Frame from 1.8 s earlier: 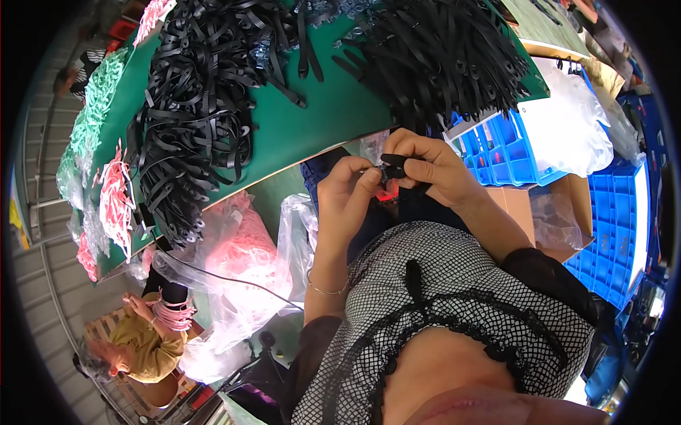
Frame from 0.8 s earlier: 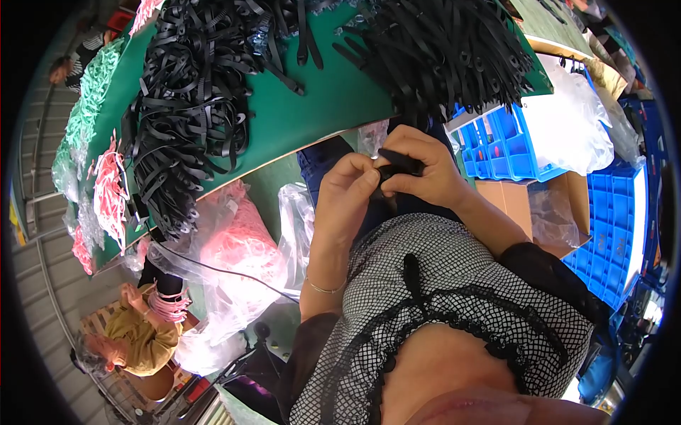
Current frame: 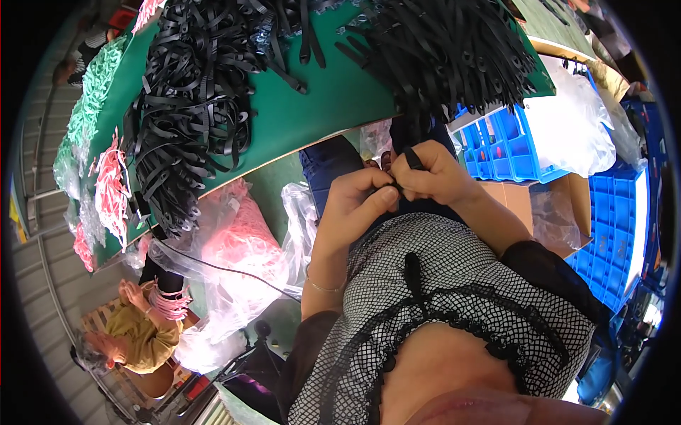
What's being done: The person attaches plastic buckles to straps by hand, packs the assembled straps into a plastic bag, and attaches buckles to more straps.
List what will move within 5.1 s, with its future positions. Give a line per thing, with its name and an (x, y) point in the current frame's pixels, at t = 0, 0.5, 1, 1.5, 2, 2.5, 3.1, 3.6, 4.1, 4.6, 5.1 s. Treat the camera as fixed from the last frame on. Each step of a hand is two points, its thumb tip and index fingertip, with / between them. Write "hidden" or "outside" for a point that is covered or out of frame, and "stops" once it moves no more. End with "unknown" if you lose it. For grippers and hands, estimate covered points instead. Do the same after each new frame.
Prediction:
black strap: (406, 168) (404, 167) (409, 154) (395, 158) (392, 154) (388, 167) (396, 172) (393, 174) (372, 174) (380, 167) (384, 198)
small translucent plastic buckle: (394, 185) (385, 173) (387, 166) hidden hidden hidden hidden hidden hidden hidden hidden
small translucent plastic buckle: hidden hidden hidden (325, 143) (356, 156) (375, 166) (381, 171) (374, 177) hidden hidden hidden
left hand: (393, 189)/(391, 192) (379, 171)/(389, 185) (366, 170)/(384, 174) (330, 153)/(350, 149) (342, 158)/(361, 178) (357, 173)/(377, 186) (376, 177)/(380, 167) (363, 176)/(367, 177) (368, 174)/(368, 168) (384, 180)/(381, 177) (343, 196)/(372, 188)
right hand: (396, 176)/(408, 189) (394, 175)/(397, 173) (392, 172)/(384, 153) (387, 170)/(383, 139) (398, 143)/(395, 150) (384, 156)/(383, 166) (415, 170)/(407, 168) (387, 183)/(382, 169) (377, 194)/(376, 175) (388, 175)/(394, 182) (399, 195)/(406, 211)

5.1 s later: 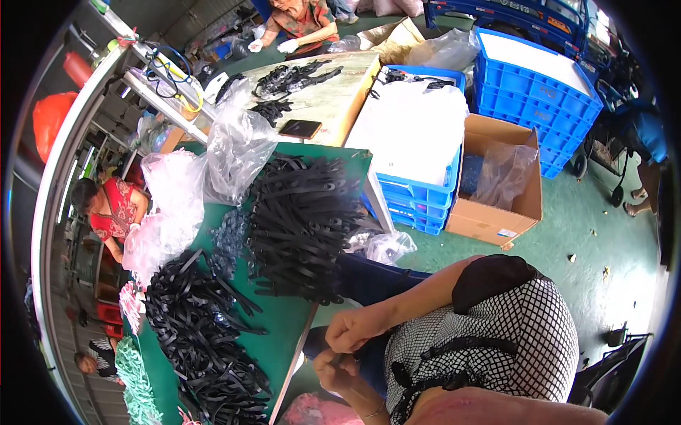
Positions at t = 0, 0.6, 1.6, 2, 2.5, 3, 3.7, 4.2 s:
black strap: (338, 356) (332, 336) hidden hidden hidden hidden hidden hidden
left hand: (322, 372)/(335, 354) (323, 347)/(330, 346) (357, 305)/(353, 299) (358, 369)/(349, 367) (352, 374)/(342, 372) (329, 320)/(320, 314) (280, 273)/(277, 279) (276, 275)/(273, 279)
right hand: (335, 352)/(353, 353) (340, 355)/(328, 345) (379, 309)/(375, 304) (392, 315)/(383, 310) (349, 296)/(342, 292) (272, 268)/(268, 259) (258, 256)/(265, 257) (267, 268)/(273, 271)

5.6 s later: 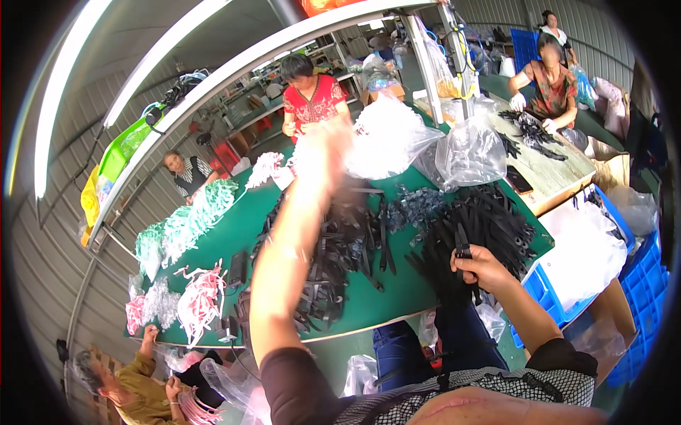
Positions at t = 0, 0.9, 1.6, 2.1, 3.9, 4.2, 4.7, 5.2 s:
black strap: (463, 250) (467, 259) (468, 247) (470, 248) (467, 249) (474, 233) (480, 232) (482, 261)
left hand: (351, 137)/(349, 138) (379, 234)/(380, 231) (362, 199)/(365, 197) (362, 198)/(365, 196) (398, 223)/(401, 220) (403, 248)/(404, 239) (407, 269)/(410, 261) (404, 247)/(400, 243)
right hand: (458, 261)/(456, 261) (462, 259)/(454, 259) (463, 245)/(458, 247) (465, 249)/(460, 251) (464, 245)/(458, 247) (472, 233)/(463, 234) (482, 228)/(470, 228) (486, 251)/(471, 258)

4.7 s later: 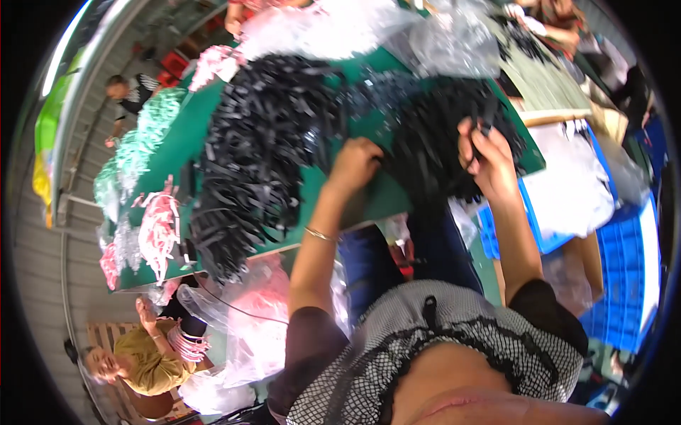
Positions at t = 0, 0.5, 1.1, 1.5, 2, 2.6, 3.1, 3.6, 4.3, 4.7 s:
black strap: (477, 136) (480, 174) (462, 203) (441, 211) (424, 234) (442, 229) (435, 230) (429, 237) (431, 240) (421, 242)
small translucent plastic buckle: hidden (375, 134) (379, 132) (418, 213) (403, 235) (414, 229) (418, 237) (409, 245) stops
left hand: (379, 164)/(383, 155) (376, 138)/(372, 133) (387, 140)/(382, 134) (410, 214)/(411, 213) (386, 231)/(392, 242) (399, 224)/(417, 232) (408, 237)/(409, 237) (402, 239)/(406, 234) (401, 246)/(400, 247) (400, 248)/(395, 239)
right hand: (480, 132)/(464, 129) (486, 164)/(465, 168) (466, 184)/(452, 189) (443, 195)/(430, 192) (413, 241)/(409, 230) (421, 238)/(419, 225) (425, 234)/(426, 231) (418, 243)/(417, 241) (409, 255)/(407, 246) (417, 238)/(415, 230)

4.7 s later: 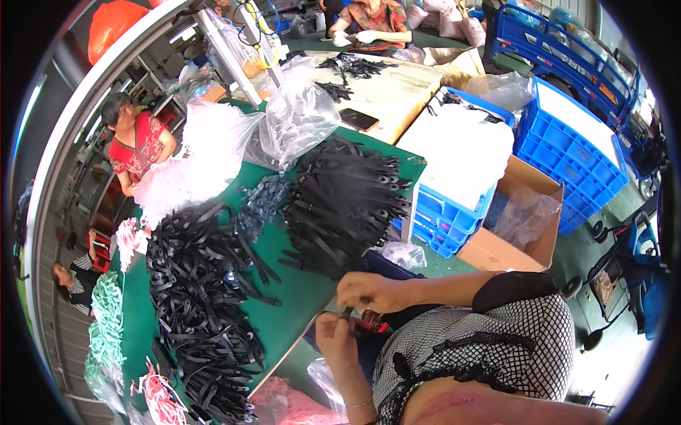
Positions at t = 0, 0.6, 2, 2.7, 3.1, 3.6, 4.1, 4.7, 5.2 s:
black strap: (356, 306) (375, 302) (348, 302) (352, 319) (352, 316) (349, 304) (340, 317) (332, 314) (348, 322)
small translucent plastic buckle: hidden hidden hidden (310, 329) (331, 322) (322, 317) (320, 321) (325, 315) (345, 325)
left hand: (344, 323)/(336, 318) (363, 326)/(369, 328) (330, 326)/(340, 317) (309, 332)/(315, 322) (344, 323)/(339, 319) (310, 323)/(333, 323) (310, 328)/(333, 329) (317, 323)/(337, 326) (341, 327)/(347, 326)
right hand: (350, 306)/(344, 302) (364, 322)/(379, 323) (348, 321)/(338, 311) (347, 326)/(338, 316) (351, 321)/(342, 313) (344, 307)/(337, 303) (347, 315)/(338, 309) (344, 315)/(335, 311) (348, 316)/(352, 318)

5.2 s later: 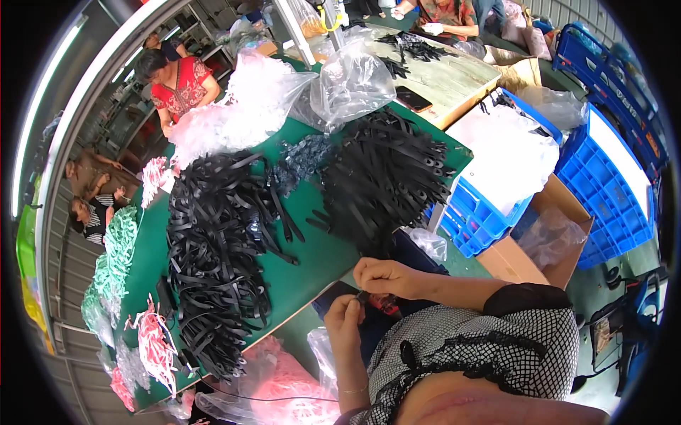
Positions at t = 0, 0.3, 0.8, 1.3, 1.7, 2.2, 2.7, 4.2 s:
black strap: (364, 295) (361, 295) (366, 306) (374, 300) (372, 298) (384, 308) (380, 309) hidden
left hand: (355, 299)/(361, 299) (356, 301)/(358, 293) (358, 306)/(361, 307) (367, 305)/(361, 303) (375, 302)/(365, 298) (380, 310)/(385, 312) (368, 308)/(380, 312) (362, 345)/(353, 335)
right hand: (366, 289)/(368, 292) (363, 292)/(365, 294) (373, 310)/(365, 300) (375, 307)/(367, 297) (375, 296)/(379, 295) (381, 302)/(392, 308) (379, 305)/(384, 306) (387, 278)/(384, 271)

